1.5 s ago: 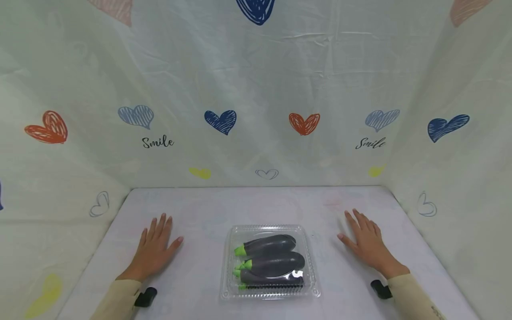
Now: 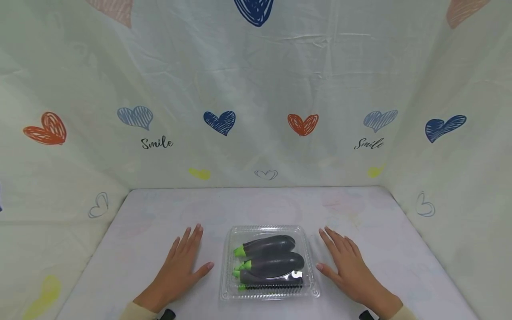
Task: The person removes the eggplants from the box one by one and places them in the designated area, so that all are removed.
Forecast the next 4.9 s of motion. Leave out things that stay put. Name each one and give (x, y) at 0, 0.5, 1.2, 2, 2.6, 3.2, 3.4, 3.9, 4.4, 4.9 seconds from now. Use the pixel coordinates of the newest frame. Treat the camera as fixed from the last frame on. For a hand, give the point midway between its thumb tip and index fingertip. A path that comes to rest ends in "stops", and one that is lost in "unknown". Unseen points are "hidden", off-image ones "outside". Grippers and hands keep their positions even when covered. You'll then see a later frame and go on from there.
left hand: (204, 248) (219, 263) (229, 276) (232, 279) (236, 280) (234, 279) (233, 278) (230, 276) stops
right hand: (316, 249) (311, 261) (305, 276) (298, 278) (297, 275) (298, 274) (298, 274) (298, 271) stops

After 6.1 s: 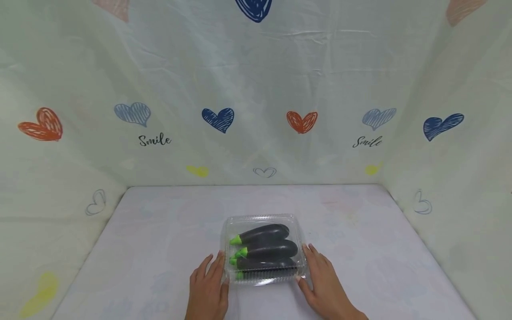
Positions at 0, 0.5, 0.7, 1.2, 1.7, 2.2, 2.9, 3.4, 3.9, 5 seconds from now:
left hand: (223, 269) (224, 270) (224, 270) (223, 270) (223, 270) (223, 269) (219, 263) (219, 257) (216, 253) (218, 253)
right hand: (299, 264) (299, 262) (299, 263) (300, 263) (303, 263) (302, 263) (304, 254) (306, 242) (306, 231) (302, 214)

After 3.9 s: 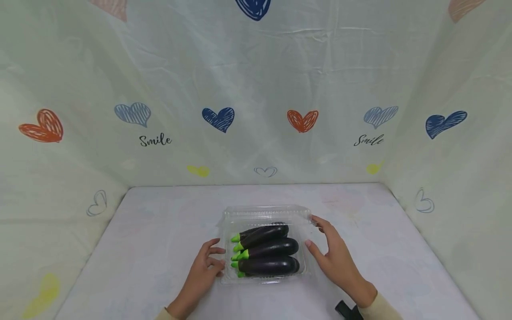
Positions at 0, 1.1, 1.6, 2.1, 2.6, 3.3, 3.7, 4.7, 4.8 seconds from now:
left hand: (217, 253) (219, 253) (219, 258) (220, 263) (221, 263) (221, 264) (221, 262) (223, 256) (223, 255)
right hand: (307, 230) (303, 213) (300, 210) (297, 211) (295, 218) (296, 223) (286, 232) (269, 248) (269, 249)

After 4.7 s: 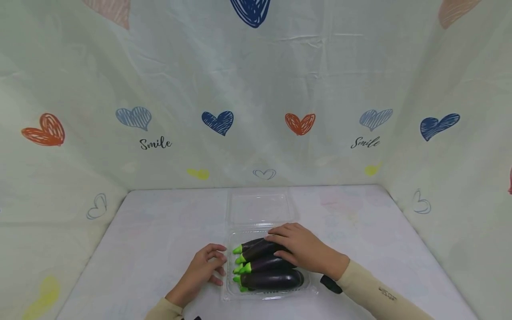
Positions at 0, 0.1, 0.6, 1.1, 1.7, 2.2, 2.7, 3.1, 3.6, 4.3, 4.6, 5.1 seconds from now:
purple eggplant with green stem: (266, 246) (266, 246) (266, 246) (265, 246) (267, 244) (272, 241) (280, 236) (290, 229) (305, 217) (317, 209) (321, 207) (320, 212)
right hand: (268, 249) (268, 250) (269, 247) (268, 247) (271, 245) (278, 241) (288, 237) (299, 230) (313, 220) (327, 211) stops

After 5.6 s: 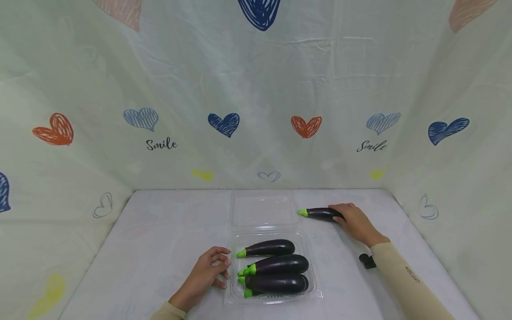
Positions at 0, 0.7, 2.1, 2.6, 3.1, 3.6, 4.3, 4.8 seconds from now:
purple eggplant with green stem: (323, 213) (322, 209) (320, 202) stops
right hand: (332, 214) (331, 210) (320, 209) (302, 227) (286, 247) (279, 260) (280, 264) (281, 264)

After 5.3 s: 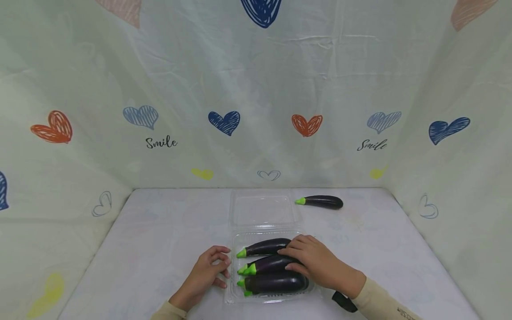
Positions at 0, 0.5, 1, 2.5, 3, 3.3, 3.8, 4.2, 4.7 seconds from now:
purple eggplant with green stem: (278, 263) (281, 259) (291, 247) (326, 223) (334, 221) (335, 221) (331, 220) (328, 217) (325, 215)
right hand: (280, 263) (286, 257) (297, 247) (334, 225) (341, 223) (342, 222) (339, 221) (334, 219) (331, 216)

